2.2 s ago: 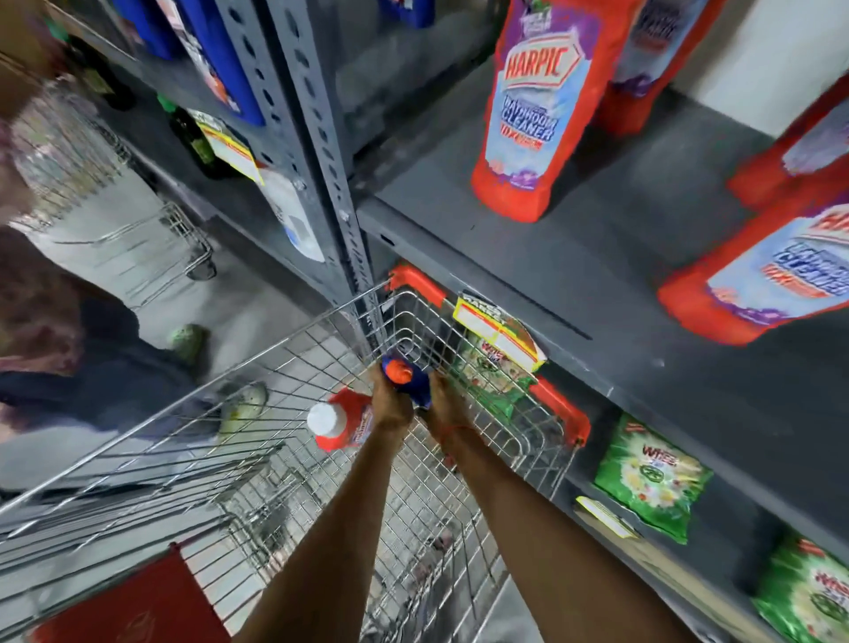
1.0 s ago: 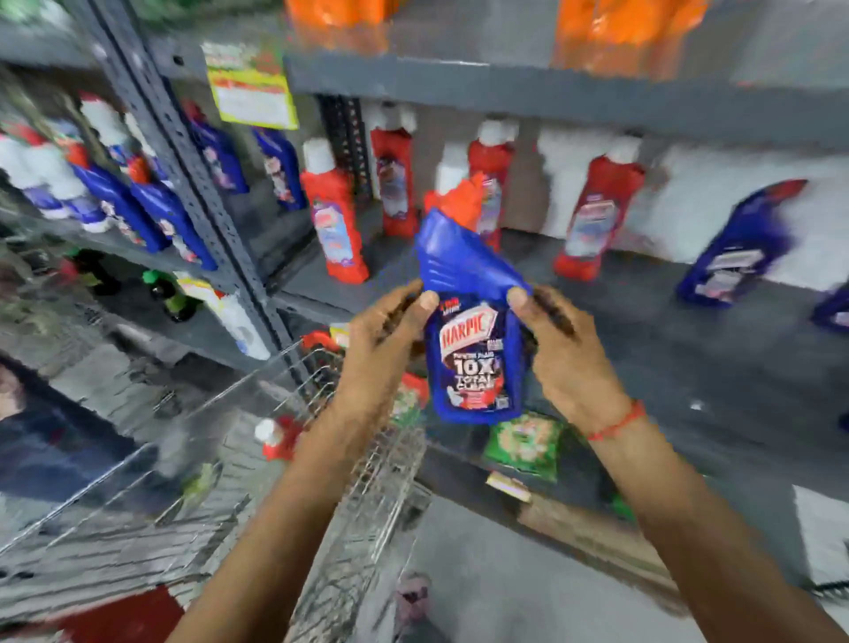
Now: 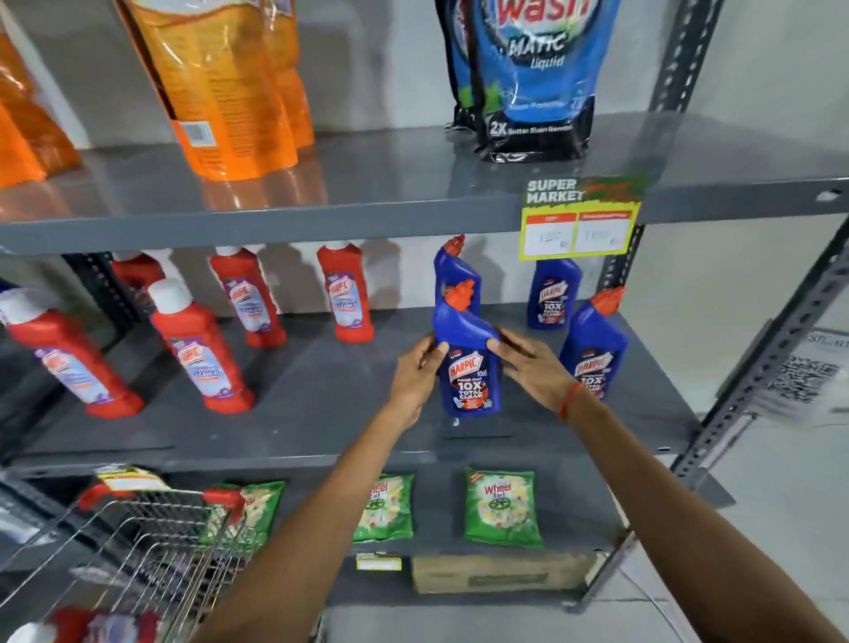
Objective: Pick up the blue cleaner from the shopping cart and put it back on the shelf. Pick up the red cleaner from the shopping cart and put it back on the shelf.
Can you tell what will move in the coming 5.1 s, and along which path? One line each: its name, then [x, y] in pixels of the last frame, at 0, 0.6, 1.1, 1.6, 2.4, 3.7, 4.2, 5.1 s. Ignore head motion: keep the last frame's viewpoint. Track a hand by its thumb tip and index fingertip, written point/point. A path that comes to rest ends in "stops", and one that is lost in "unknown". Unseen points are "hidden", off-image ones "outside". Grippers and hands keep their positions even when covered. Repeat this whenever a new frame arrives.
red Harpic bathroom cleaner bottle: [93, 628] [93, 628] [93, 628] [93, 628] [78, 620] [261, 420] [314, 342] [323, 344]
left hand: [447, 346]/[448, 335] [457, 340]/[454, 326] [293, 400]/[270, 369] [20, 618]/outside [51, 633]/[34, 630] [215, 383]/[217, 389] [285, 326]/[292, 317] [283, 342]/[274, 320]
right hand: [489, 344]/[485, 332] [492, 341]/[493, 327] [361, 382]/[371, 357] [99, 541]/[113, 532] [76, 600]/[61, 604] [265, 383]/[253, 377] [319, 334]/[320, 317] [335, 351]/[346, 329]

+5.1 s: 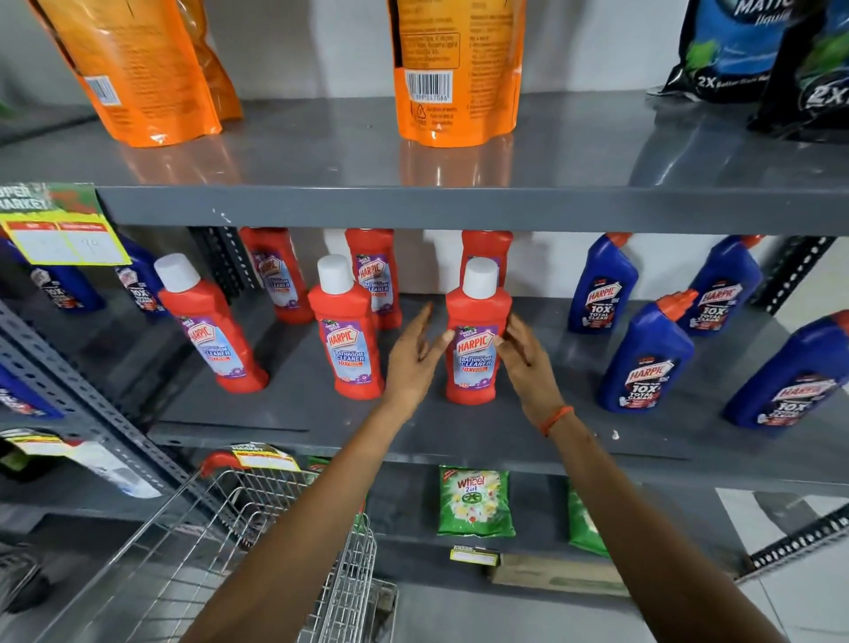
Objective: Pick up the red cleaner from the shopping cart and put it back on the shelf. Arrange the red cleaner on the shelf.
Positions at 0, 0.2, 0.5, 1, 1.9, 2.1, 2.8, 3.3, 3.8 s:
left hand: [448, 334]/[431, 308] [402, 366]/[354, 335] [387, 388]/[317, 366] [380, 385]/[340, 378] [381, 383]/[337, 371] [383, 383]/[337, 369] [278, 380]/[200, 378] [261, 376]/[220, 367] [265, 375]/[220, 365]
right hand: [496, 347]/[502, 323] [456, 383]/[492, 357] [436, 389]/[490, 367] [437, 387]/[492, 374] [438, 385]/[492, 374] [437, 385]/[496, 372] [338, 394]/[369, 363] stops

